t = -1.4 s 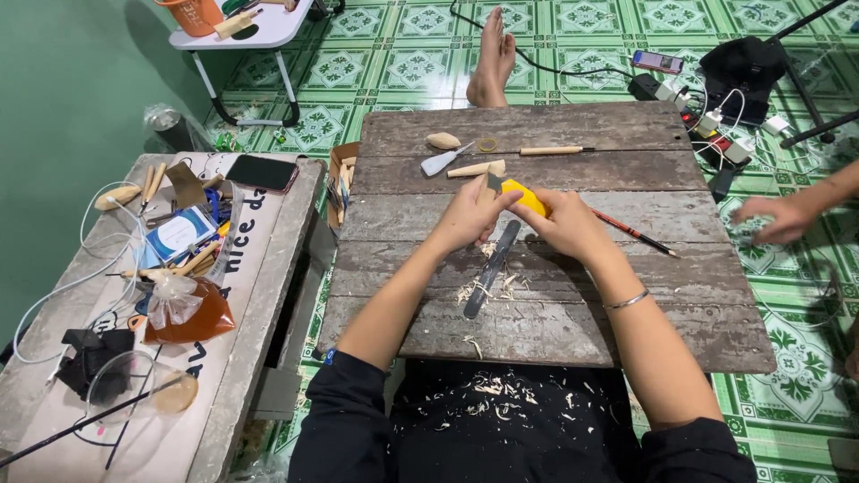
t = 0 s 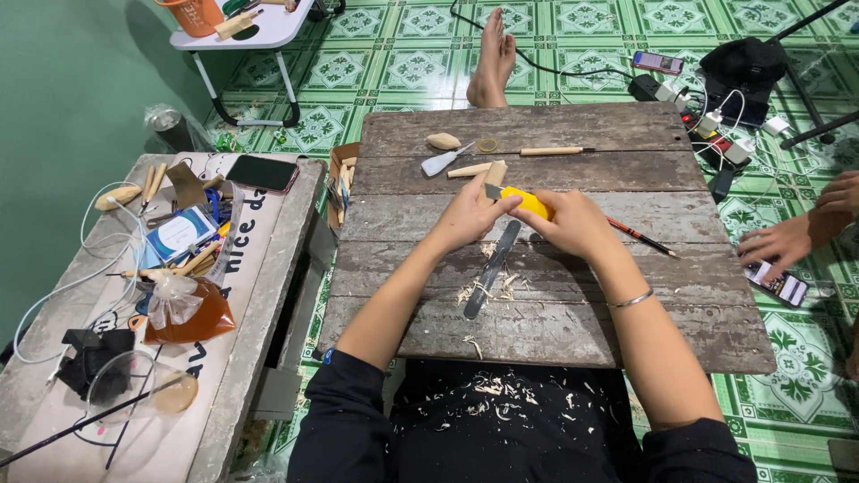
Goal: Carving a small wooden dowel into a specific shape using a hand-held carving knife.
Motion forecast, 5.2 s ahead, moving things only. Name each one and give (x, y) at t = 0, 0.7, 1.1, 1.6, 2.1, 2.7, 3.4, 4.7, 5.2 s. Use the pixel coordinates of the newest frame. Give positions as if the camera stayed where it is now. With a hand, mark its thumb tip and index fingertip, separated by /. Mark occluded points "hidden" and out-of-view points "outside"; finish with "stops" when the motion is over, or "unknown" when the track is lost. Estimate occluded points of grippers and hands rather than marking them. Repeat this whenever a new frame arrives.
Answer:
left hand: (517, 197)/(500, 195) (524, 190)/(502, 197) (522, 198)/(501, 194) (525, 192)/(502, 186) (527, 191)/(503, 195) (516, 183)/(496, 191) (520, 182)/(500, 191) (532, 209)/(514, 199) (534, 208)/(512, 194)
right hand: (518, 215)/(539, 220) (516, 209)/(536, 218) (523, 214)/(545, 219) (519, 213)/(536, 208) (518, 209)/(540, 207) (519, 196)/(533, 209) (510, 210)/(530, 215) (550, 178)/(562, 216) (543, 184)/(557, 217)

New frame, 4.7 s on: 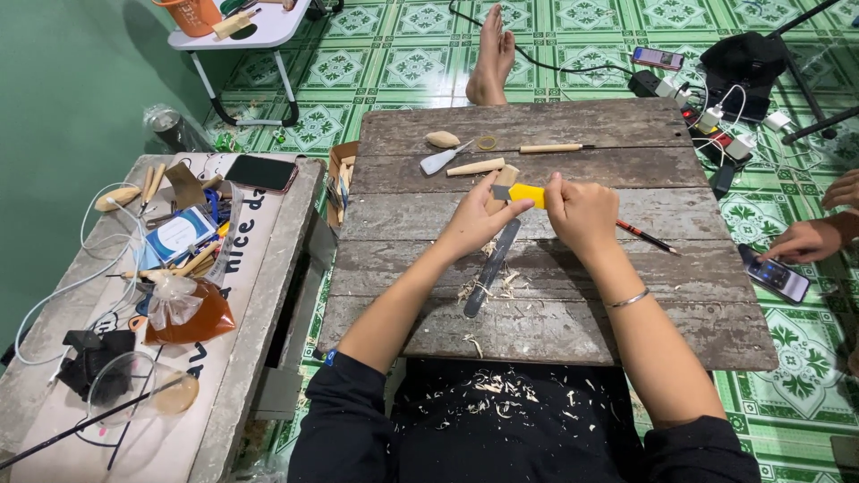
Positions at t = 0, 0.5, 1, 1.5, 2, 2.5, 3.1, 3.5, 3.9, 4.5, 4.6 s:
right hand: (553, 175)/(565, 213) (546, 181)/(560, 215) (537, 187)/(555, 214) (547, 175)/(556, 212) (546, 179)/(561, 215) (550, 177)/(556, 214) (549, 180)/(563, 217) (545, 180)/(560, 217) (553, 180)/(562, 219) (544, 185)/(560, 219) (544, 184)/(559, 219)

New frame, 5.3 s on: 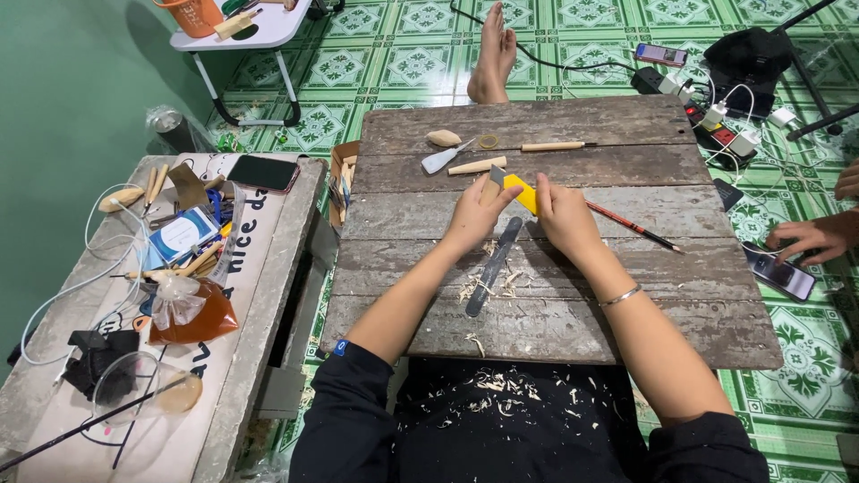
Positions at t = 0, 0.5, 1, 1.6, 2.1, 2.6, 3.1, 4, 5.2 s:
left hand: (521, 186)/(504, 196) (514, 199)/(509, 175) (513, 196)/(509, 181) (517, 193)/(510, 177) (510, 185)/(502, 179) (513, 191)/(504, 170) (509, 184)/(499, 163) (515, 182)/(497, 166) (516, 190)/(495, 200)
right hand: (539, 180)/(539, 213) (527, 214)/(530, 195) (525, 213)/(528, 195) (524, 213)/(528, 198) (520, 208)/(526, 189) (517, 212)/(523, 196) (520, 204)/(525, 185) (521, 202)/(527, 180) (519, 210)/(523, 191)

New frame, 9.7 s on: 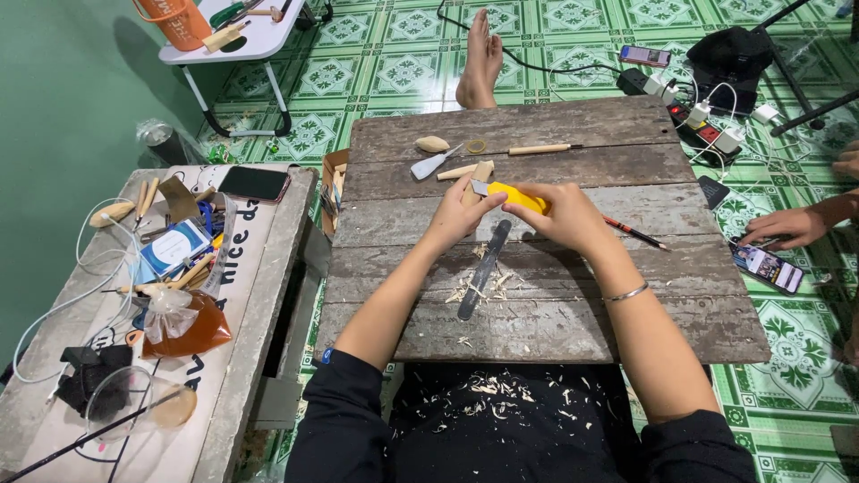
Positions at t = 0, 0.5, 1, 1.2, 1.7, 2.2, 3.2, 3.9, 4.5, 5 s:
yellow utility knife: (517, 197) (518, 194) (519, 195) (516, 195) (518, 197) (519, 194) (515, 203) (513, 210) stops
right hand: (513, 210)/(517, 190) (512, 205)/(514, 186) (514, 206)/(518, 185) (513, 207)/(516, 185) (513, 210)/(518, 189) (514, 207)/(519, 185) (508, 217)/(515, 204) (511, 225)/(515, 207) stops

